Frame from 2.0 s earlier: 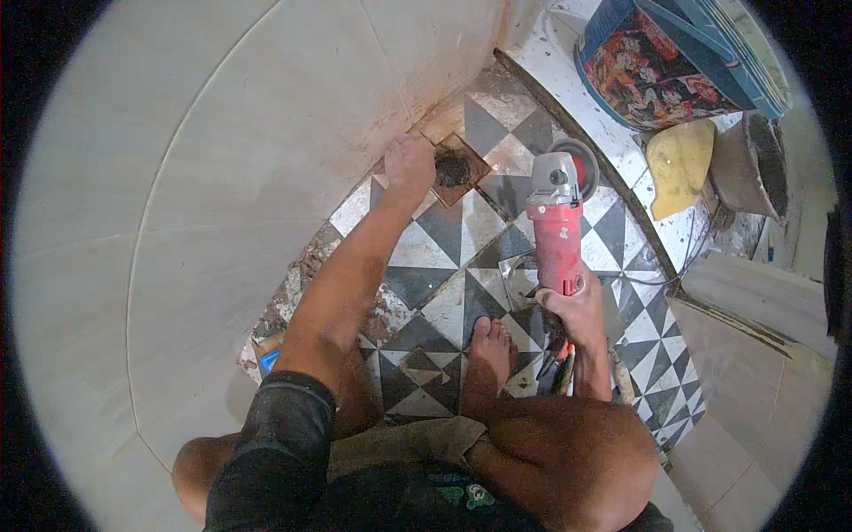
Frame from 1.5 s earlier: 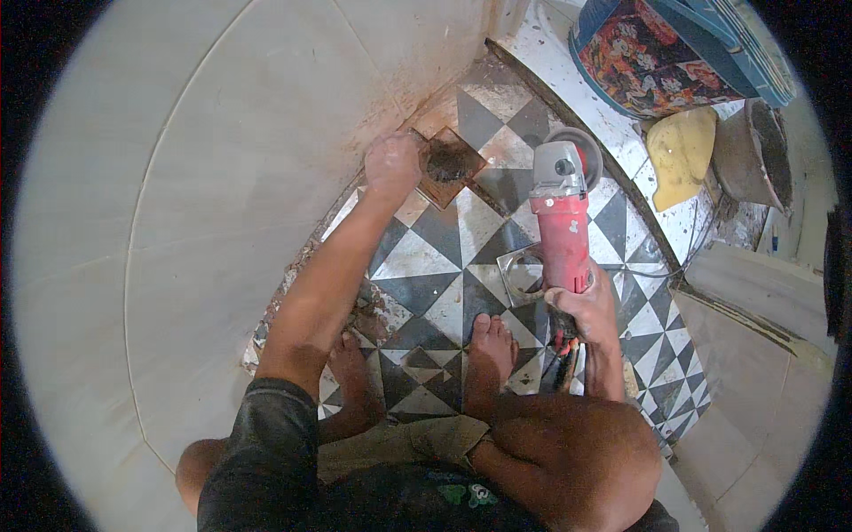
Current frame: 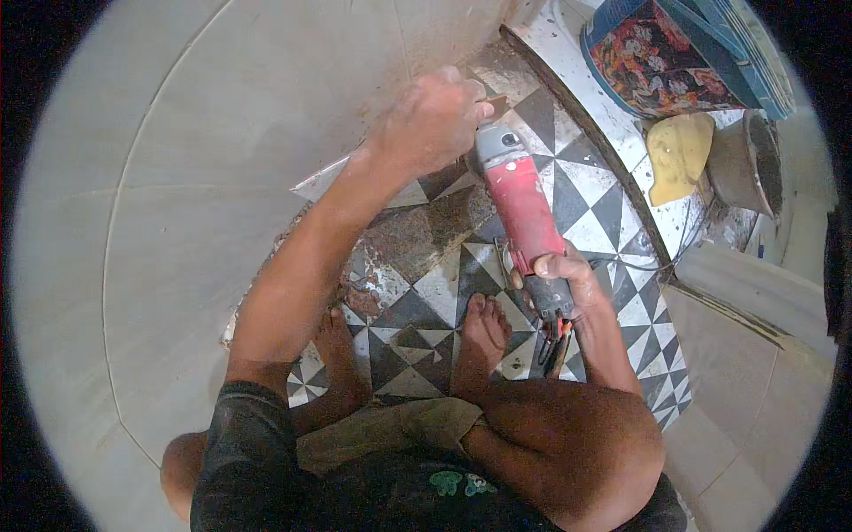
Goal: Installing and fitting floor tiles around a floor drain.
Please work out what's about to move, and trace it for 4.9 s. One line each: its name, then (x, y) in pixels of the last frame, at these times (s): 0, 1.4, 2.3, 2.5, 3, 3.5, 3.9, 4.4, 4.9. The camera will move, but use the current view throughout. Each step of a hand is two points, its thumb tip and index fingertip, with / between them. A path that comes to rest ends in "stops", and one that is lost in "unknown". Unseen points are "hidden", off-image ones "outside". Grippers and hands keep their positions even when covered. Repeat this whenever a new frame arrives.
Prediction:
red angle grinder: (519, 206) (512, 210) (551, 204) (555, 203) (539, 199) stops
notched triangle-patterned floor tile: (397, 184) (406, 181) (408, 169) (403, 163) (399, 163) (395, 171) stops
left hand: (487, 109)/(468, 106) (485, 111)/(471, 105) (436, 107)/(434, 98) (399, 123)/(397, 104) (392, 127)/(388, 115) (400, 130)/(393, 118) stops
right hand: (542, 267)/(518, 246) (535, 264)/(510, 249) (567, 256)/(537, 236) (582, 261)/(541, 239) (579, 261)/(526, 245) stops

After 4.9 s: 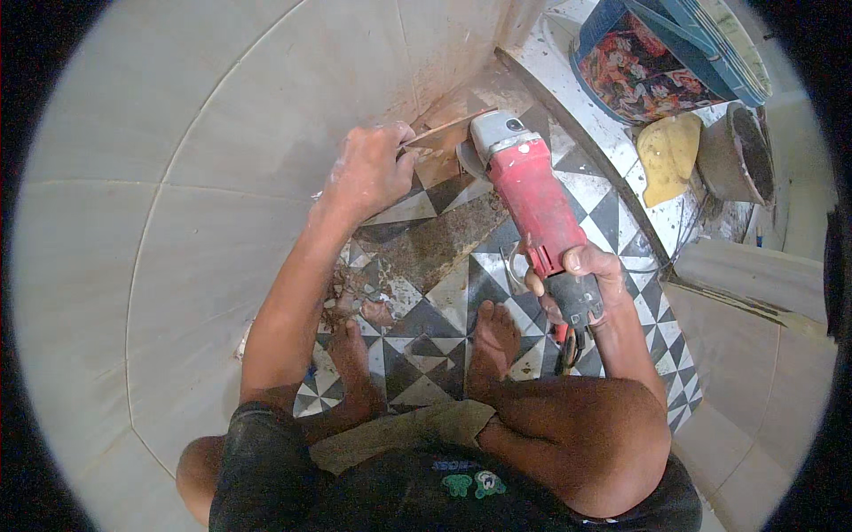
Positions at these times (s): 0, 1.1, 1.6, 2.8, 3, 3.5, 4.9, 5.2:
red angle grinder: (534, 203) (586, 211) (586, 210) (563, 206) (559, 202) (543, 188) (573, 169) (572, 172)
notched triangle-patterned floor tile: (407, 184) (412, 183) (396, 238) (407, 267) (409, 260) (409, 260) (406, 274) (366, 315)
left hand: (412, 152)/(407, 141) (434, 129)/(392, 111) (391, 170)/(339, 174) (391, 191)/(375, 198) (487, 279)/(465, 260) (555, 300)/(530, 290) (363, 207)/(345, 223) (341, 225)/(323, 244)
right hand: (574, 259)/(529, 247) (597, 266)/(561, 245) (595, 270)/(557, 247) (576, 270)/(548, 244) (568, 263)/(546, 239) (543, 241)/(536, 226) (574, 210)/(603, 178) (574, 213)/(605, 179)

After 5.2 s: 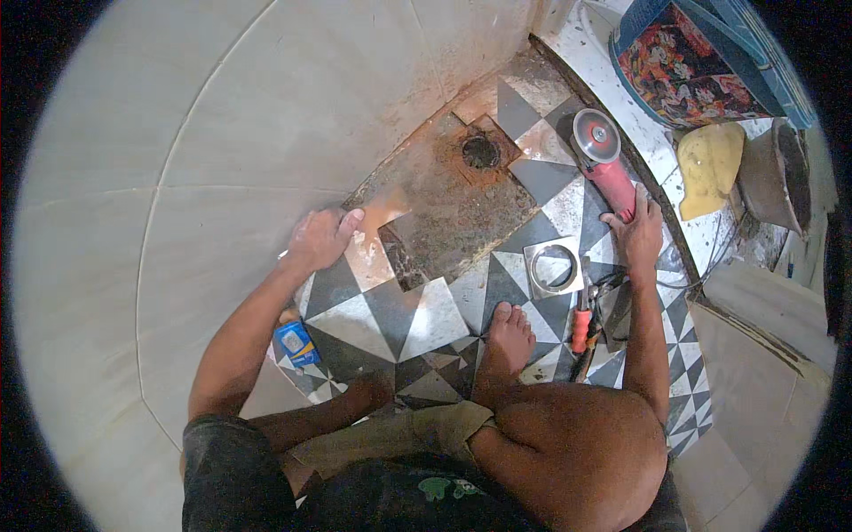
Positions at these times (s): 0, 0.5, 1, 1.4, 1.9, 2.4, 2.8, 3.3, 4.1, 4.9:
notched triangle-patterned floor tile: (379, 306) (388, 296) (436, 230) (445, 212) (453, 208) (453, 203) (445, 204) stops
left hand: (361, 212)/(343, 228) (364, 213)/(347, 231) (412, 161)/(390, 180) (425, 146)/(402, 162) (429, 154)/(408, 152) (414, 190)/(388, 172) (415, 229)/(385, 214) (431, 213)/(399, 176) (454, 239)/(405, 205) (455, 244)/(411, 211)
right hand: (607, 217)/(643, 183) (610, 220)/(641, 184) (586, 252)/(604, 241) (486, 255)/(489, 266) (498, 247)/(501, 258) (490, 244)/(495, 254) (493, 240)/(494, 252) (447, 219)/(463, 193) (455, 203)/(477, 192) (467, 196)/(479, 190)

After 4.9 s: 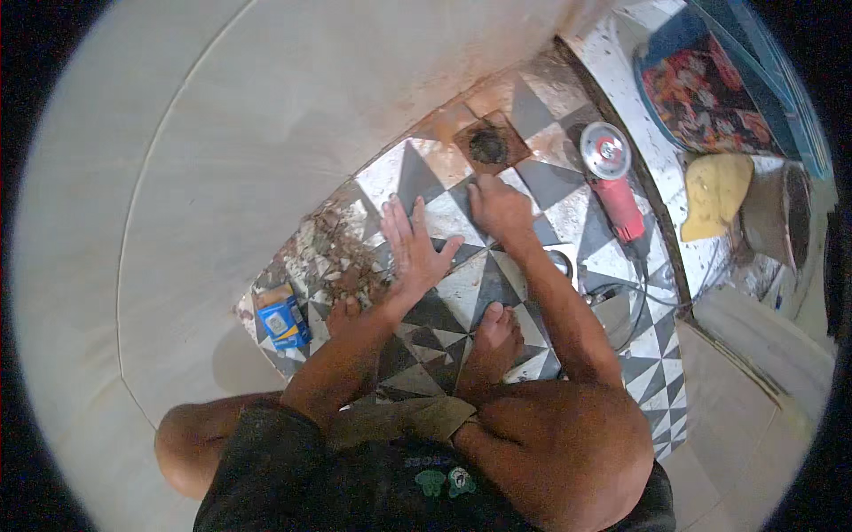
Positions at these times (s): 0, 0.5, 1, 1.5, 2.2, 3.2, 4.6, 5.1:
left hand: (453, 237)/(412, 198) (401, 214)/(396, 165) (402, 236)/(398, 170) (400, 235)/(400, 168) (485, 246)/(481, 173) (497, 242)/(488, 176) stops
right hand: (471, 189)/(484, 185) (470, 217)/(484, 177) (463, 210)/(473, 165) (463, 209)/(473, 169) (556, 247)/(565, 224) (571, 259)/(568, 240) stops

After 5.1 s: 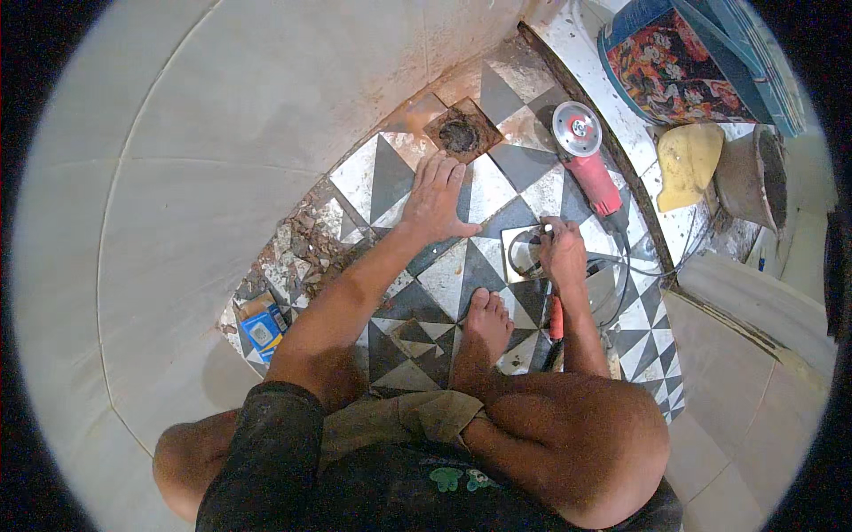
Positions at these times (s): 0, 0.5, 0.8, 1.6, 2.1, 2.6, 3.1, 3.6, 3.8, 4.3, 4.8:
square metal drain frame: (528, 253) (530, 254) (531, 254) (521, 254) (471, 174) (460, 136) stops
left hand: (476, 228)/(461, 164) (479, 227)/(462, 164) (481, 221)/(464, 165) (486, 215)/(466, 169) (464, 176)/(469, 182) (453, 152)/(446, 160) (458, 159)/(441, 145) (471, 164)/(461, 157) (470, 165)/(461, 160) (481, 159)/(465, 156) (482, 158)/(465, 155)
right hand: (544, 242)/(547, 219) (548, 240)/(549, 220) (548, 240)/(549, 220) (549, 243)/(551, 233) (507, 157)/(517, 137) (482, 131)/(490, 122) (482, 130)/(487, 123) (484, 130)/(492, 123) (501, 147)/(505, 142) (495, 196)/(498, 191) (488, 209)/(492, 202)

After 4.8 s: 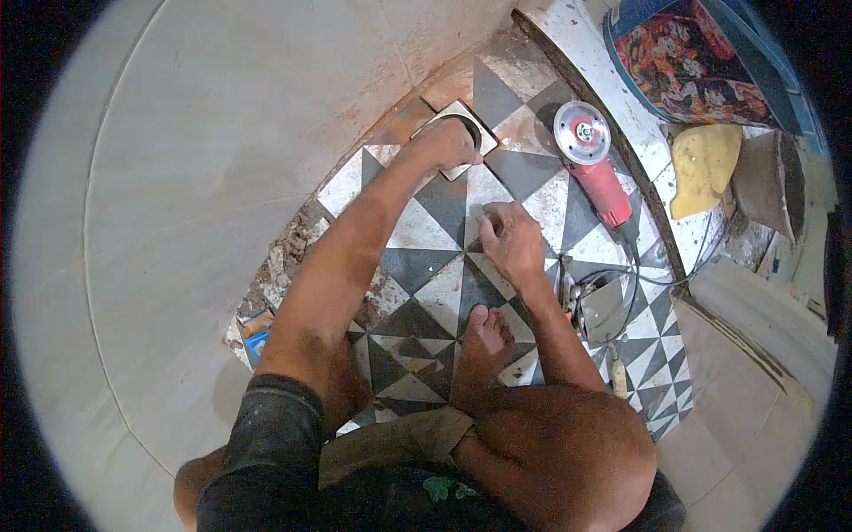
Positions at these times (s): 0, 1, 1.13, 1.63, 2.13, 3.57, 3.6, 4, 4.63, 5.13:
notched triangle-patterned floor tile: (410, 199) (410, 199) (410, 199) (418, 203) (418, 210) outside (215, 524) (188, 478) (158, 401) (168, 432)
square metal drain frame: (455, 138) (583, 283) (597, 300) stops
left hand: (481, 161)/(462, 157) (532, 313)/(530, 292) (477, 282)/(481, 267) (492, 226)/(458, 168) (479, 254)/(449, 178) (246, 502)/(239, 492) (246, 468)/(240, 459) (314, 313)/(302, 308) (301, 328)/(291, 327) (320, 337)/(322, 333)
right hand: (487, 220)/(491, 211) (603, 282)/(603, 271) (616, 296)/(618, 285) (571, 263)/(584, 249) (536, 257)/(544, 242) (384, 220)/(387, 222) (366, 236)/(369, 239) (361, 313)/(352, 297) (670, 279)/(672, 269) (609, 381)/(620, 357)

